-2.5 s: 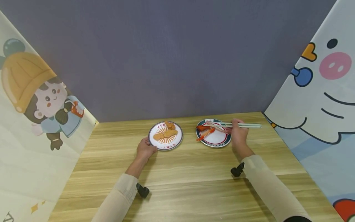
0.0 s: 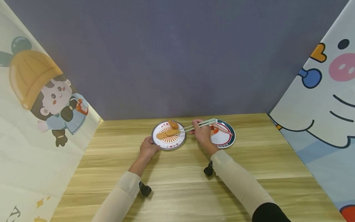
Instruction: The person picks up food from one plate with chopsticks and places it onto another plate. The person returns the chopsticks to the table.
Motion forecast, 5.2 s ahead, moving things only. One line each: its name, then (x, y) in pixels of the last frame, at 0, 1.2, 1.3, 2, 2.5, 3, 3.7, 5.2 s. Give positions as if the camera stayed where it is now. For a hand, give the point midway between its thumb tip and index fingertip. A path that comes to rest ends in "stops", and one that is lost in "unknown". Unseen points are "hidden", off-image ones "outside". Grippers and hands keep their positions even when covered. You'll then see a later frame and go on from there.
pale green chopsticks: (196, 126) (202, 126) (203, 126) (213, 127) (225, 128) (232, 130) (245, 136) (234, 132)
oblong fried chicken wing: (173, 133) (175, 132) (176, 132) (185, 131) (195, 130) (202, 131) (212, 137) (216, 141)
right hand: (194, 122) (202, 121) (204, 121) (216, 121) (228, 122) (236, 124) (246, 131) (237, 127)

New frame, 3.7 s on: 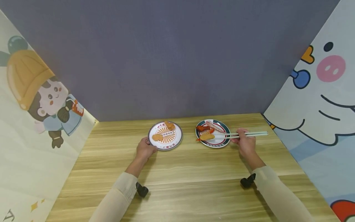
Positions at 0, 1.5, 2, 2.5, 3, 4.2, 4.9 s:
pale green chopsticks: (239, 135) (229, 131) (213, 130) (201, 130) (194, 129) (178, 129) (178, 128)
right hand: (241, 130) (231, 126) (213, 124) (201, 125) (192, 124) (173, 126) (174, 124)

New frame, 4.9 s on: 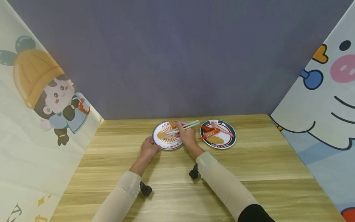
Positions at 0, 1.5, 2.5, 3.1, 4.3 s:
pale green chopsticks: (182, 128) (197, 128) (218, 128) (235, 129) (253, 135)
small fried drumstick: (162, 135) (171, 132) (190, 130) (205, 129) (221, 134)
right hand: (178, 124) (195, 123) (219, 122) (236, 123) (253, 129)

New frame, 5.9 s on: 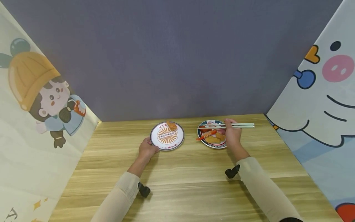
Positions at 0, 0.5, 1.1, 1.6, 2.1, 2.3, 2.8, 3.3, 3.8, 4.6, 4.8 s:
pale green chopsticks: (227, 126) (215, 125) (202, 123) (196, 123) (192, 123) (191, 123) (191, 123) (192, 123) (194, 124) (200, 123) (204, 122)
right hand: (228, 120) (216, 118) (203, 118) (196, 117) (192, 118) (191, 118) (191, 118) (192, 118) (195, 118) (202, 117) (206, 117)

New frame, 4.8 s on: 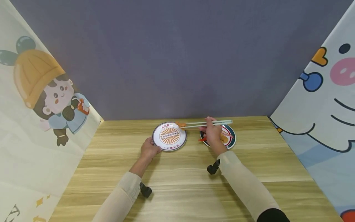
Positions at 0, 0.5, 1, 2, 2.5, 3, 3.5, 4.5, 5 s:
pale green chopsticks: (206, 123) (215, 124) (227, 125) (249, 128) (253, 131) (257, 131) (255, 131) (231, 140) (216, 156)
browned fried chicken piece: (181, 125) (188, 124) (199, 123) (219, 124) (224, 127) stops
right hand: (209, 118) (217, 118) (230, 120) (252, 123) (257, 125) (261, 126) (257, 125) (228, 134) (208, 154)

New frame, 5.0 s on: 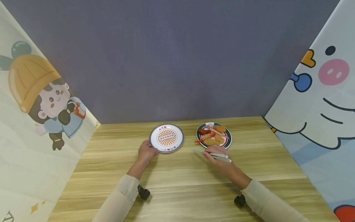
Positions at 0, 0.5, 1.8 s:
pale green chopsticks: (213, 156) (202, 171) (196, 188)
right hand: (205, 154) (196, 173) (197, 189)

